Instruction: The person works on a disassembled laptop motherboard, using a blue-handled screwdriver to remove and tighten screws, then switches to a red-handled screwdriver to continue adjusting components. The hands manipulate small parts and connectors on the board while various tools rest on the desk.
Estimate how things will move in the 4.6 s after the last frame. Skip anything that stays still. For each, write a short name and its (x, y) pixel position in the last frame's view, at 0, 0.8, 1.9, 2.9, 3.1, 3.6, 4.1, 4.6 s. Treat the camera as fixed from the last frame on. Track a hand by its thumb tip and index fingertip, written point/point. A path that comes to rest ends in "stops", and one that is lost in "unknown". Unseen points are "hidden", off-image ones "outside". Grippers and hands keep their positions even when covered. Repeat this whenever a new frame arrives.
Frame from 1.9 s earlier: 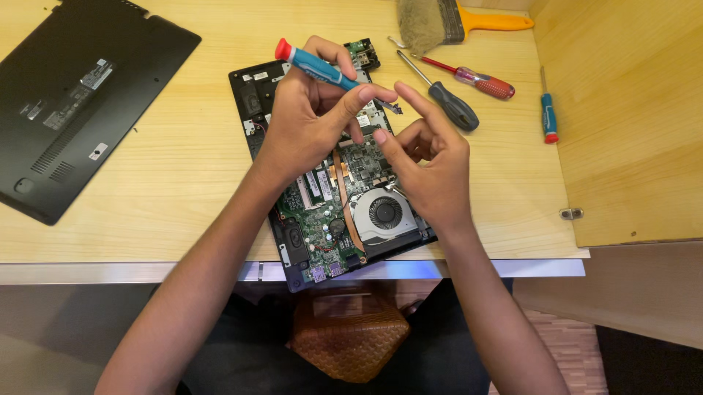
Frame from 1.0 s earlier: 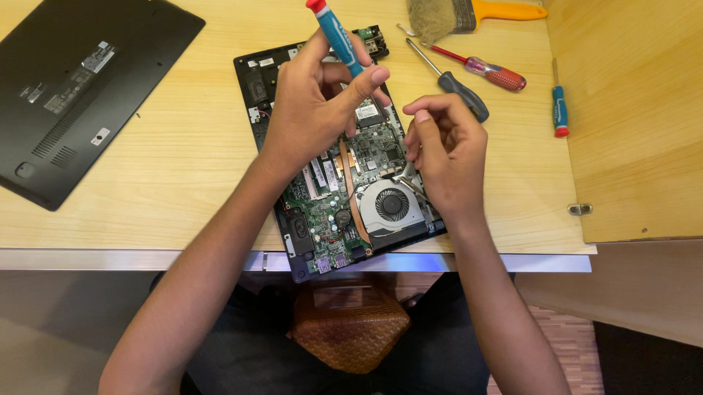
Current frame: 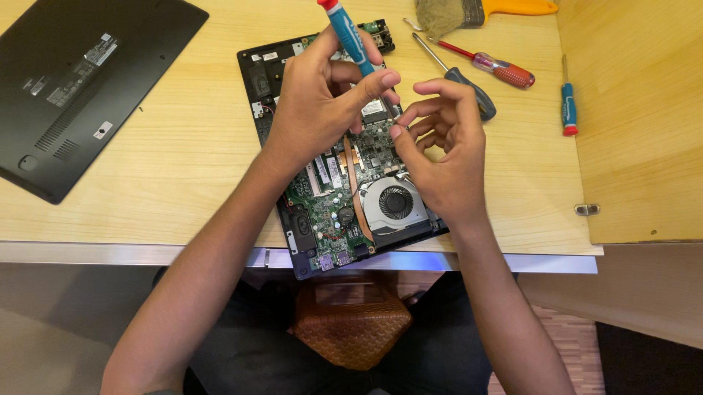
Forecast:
blue precision screwdriver with red cap: (360, 58) (363, 126) (366, 130) (356, 124) (323, 101) (324, 106) (320, 101) (313, 98)
left hand: (398, 76)/(377, 61) (393, 159)/(370, 134) (388, 157)/(378, 123) (387, 158)/(375, 113) (368, 121)/(343, 92) (364, 120)/(343, 95) (355, 109)/(345, 90) (337, 102)/(341, 91)
right hand: (395, 128)/(420, 93) (439, 97)/(436, 86) (417, 108)/(417, 97) (411, 130)/(403, 127) (390, 143)/(378, 141) (360, 161)/(360, 141) (371, 148)/(378, 136) (373, 148)/(375, 141)

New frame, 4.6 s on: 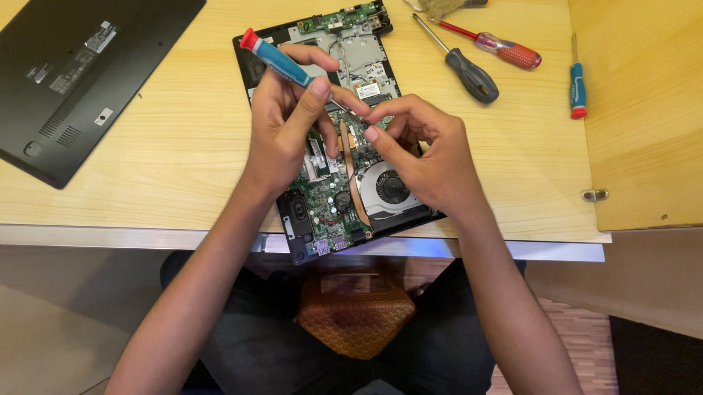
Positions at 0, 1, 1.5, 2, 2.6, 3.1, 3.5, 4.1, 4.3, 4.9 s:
blue precision screwdriver with red cap: (302, 78) (303, 77) (300, 74) (305, 77) (294, 68) (301, 76) (306, 81) (312, 86) (314, 86) (317, 102)
left hand: (326, 82)/(331, 71) (335, 79)/(331, 71) (333, 83)/(325, 75) (339, 88)/(328, 86) (324, 71)/(316, 75) (328, 77)/(318, 75) (335, 83)/(324, 82) (346, 90)/(329, 88) (348, 92)/(329, 88) (361, 107)/(334, 103)
right hand: (367, 131)/(369, 124) (360, 135)/(365, 125) (381, 123)/(368, 128) (372, 125)/(371, 121) (385, 114)/(387, 123) (390, 110)/(386, 98) (391, 110)/(387, 100) (391, 107)/(387, 99) (390, 109)/(385, 101) (393, 109)/(388, 107)

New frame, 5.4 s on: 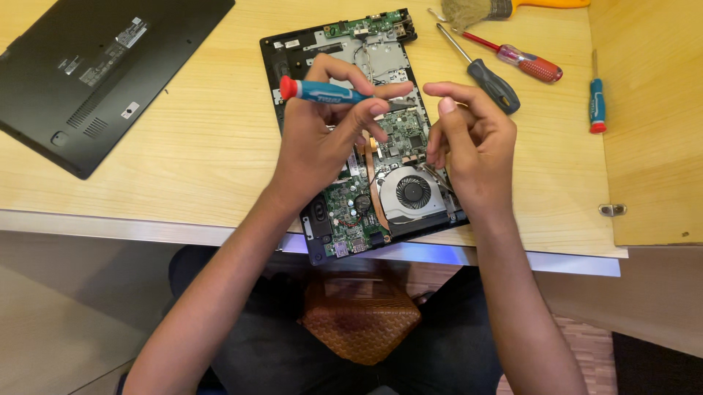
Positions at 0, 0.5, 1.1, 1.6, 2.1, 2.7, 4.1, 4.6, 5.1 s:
blue precision screwdriver with red cap: (349, 97) (346, 91) (347, 93) (351, 97) (337, 88) (378, 106) (387, 116) (387, 117) (413, 127)
left hand: (389, 101)/(364, 96) (382, 93)/(357, 87) (385, 96)/(363, 86) (392, 103)/(368, 98) (376, 96)/(360, 87) (405, 123)/(410, 112) (413, 133)/(410, 123) (409, 137)/(401, 122) (421, 154)/(402, 119)
right hand: (442, 100)/(425, 91) (415, 116)/(415, 108) (417, 115)/(416, 113) (416, 117)/(414, 117) (461, 95)/(427, 102) (467, 96)/(427, 113) (459, 97)/(421, 115) (452, 94)/(435, 95) (391, 133)/(408, 116)

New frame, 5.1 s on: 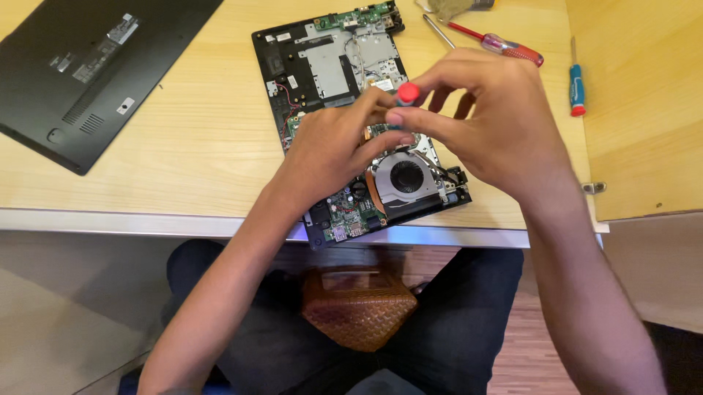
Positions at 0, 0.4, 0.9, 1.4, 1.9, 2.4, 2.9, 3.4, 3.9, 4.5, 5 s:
left hand: (413, 140)/(393, 108) (439, 126)/(445, 92) (452, 116)/(474, 125) (439, 108)/(467, 105) (439, 104)/(459, 108) (419, 100)/(441, 97) (426, 89)/(448, 87) (439, 98)/(454, 86) (435, 94)/(448, 75) (423, 94)/(444, 86) (440, 104)/(465, 98)
right hand: (383, 119)/(399, 103) (425, 117)/(438, 116) (417, 142)/(424, 66) (435, 136)/(412, 118) (416, 126)/(427, 96) (408, 128)/(423, 127) (401, 116)/(395, 71) (418, 127)/(415, 126) (394, 117)/(397, 111) (405, 133)/(402, 101) (421, 124)/(426, 124)

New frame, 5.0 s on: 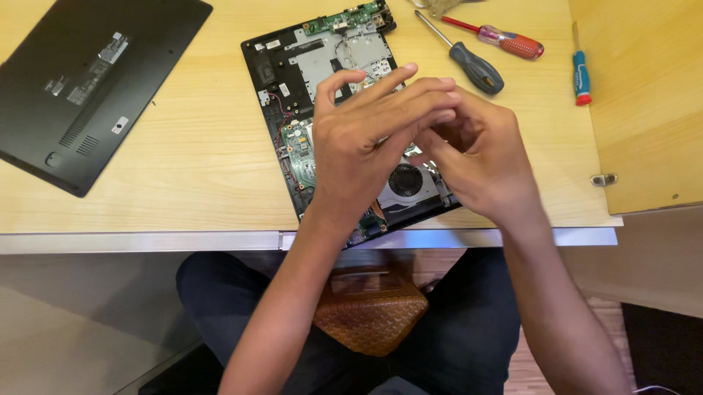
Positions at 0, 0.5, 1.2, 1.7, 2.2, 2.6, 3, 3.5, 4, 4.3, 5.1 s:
blue precision screwdriver with red cap: hidden hidden (399, 124) (508, 82) (480, 92) (434, 109) (445, 120) (456, 113) (439, 119) (420, 113) (427, 111)
opened laptop with exposed motherboard: (351, 127) (351, 127) (351, 127) (348, 124) (338, 122) stops
left hand: (428, 109)/(453, 101) (421, 102)/(432, 95) (410, 90)/(423, 90) (426, 267)/(442, 204) (357, 231)/(391, 217) (378, 242)/(375, 186) (352, 235)/(345, 200) (360, 236)/(348, 183) (359, 226)/(337, 153) (333, 180)/(339, 146) (442, 116)/(424, 101)
right hand: (412, 128)/(416, 128) (388, 132)/(398, 113) (396, 131)/(382, 101) (504, 63)/(591, 10) (470, 81)/(511, 38) (423, 103)/(447, 53) (438, 106)/(477, 71) (449, 99)/(489, 67) (430, 109)/(463, 70) (408, 110)/(422, 67) (451, 107)/(426, 64)

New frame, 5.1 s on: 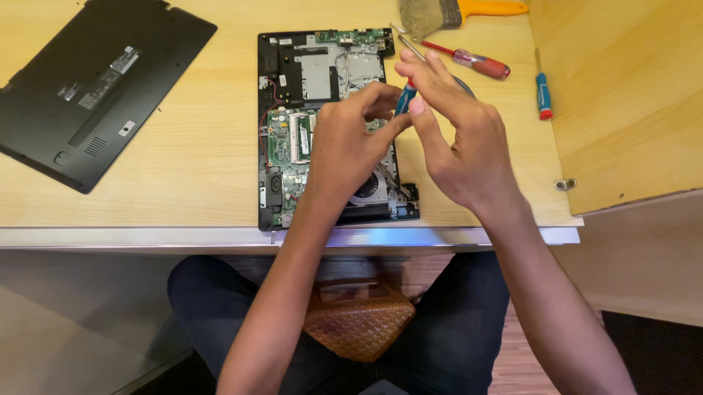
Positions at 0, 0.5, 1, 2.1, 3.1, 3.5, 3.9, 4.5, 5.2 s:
blue precision screwdriver with red cap: (401, 110) (382, 116) hidden hidden (342, 119) (347, 143) (297, 132) (301, 133) (475, 106)
red-handled screwdriver: (466, 58) (466, 58) (466, 58) (466, 58) (466, 58) (466, 58) (466, 58) (488, 59) (526, 249)
gray-handled screwdriver: (436, 69) (436, 69) (436, 69) (436, 69) (436, 69) (436, 69) (436, 69) (436, 69) (454, 60)
left hand: (416, 116)/(401, 103) (400, 119)/(393, 128) (389, 130)/(382, 142) (379, 113)/(369, 98) (347, 116)/(350, 100) (339, 133)/(340, 119) (295, 127)/(297, 116) (298, 125)/(305, 115) (447, 106)/(507, 85)
right hand: (418, 103)/(397, 67) (398, 105)/(370, 75) (337, 27)/(342, 56) (303, 64)/(376, 98) (396, 181)/(394, 162) (399, 182)/(398, 170) (453, 22)/(455, 23) (478, 66)/(484, 59) (532, 257)/(533, 245)

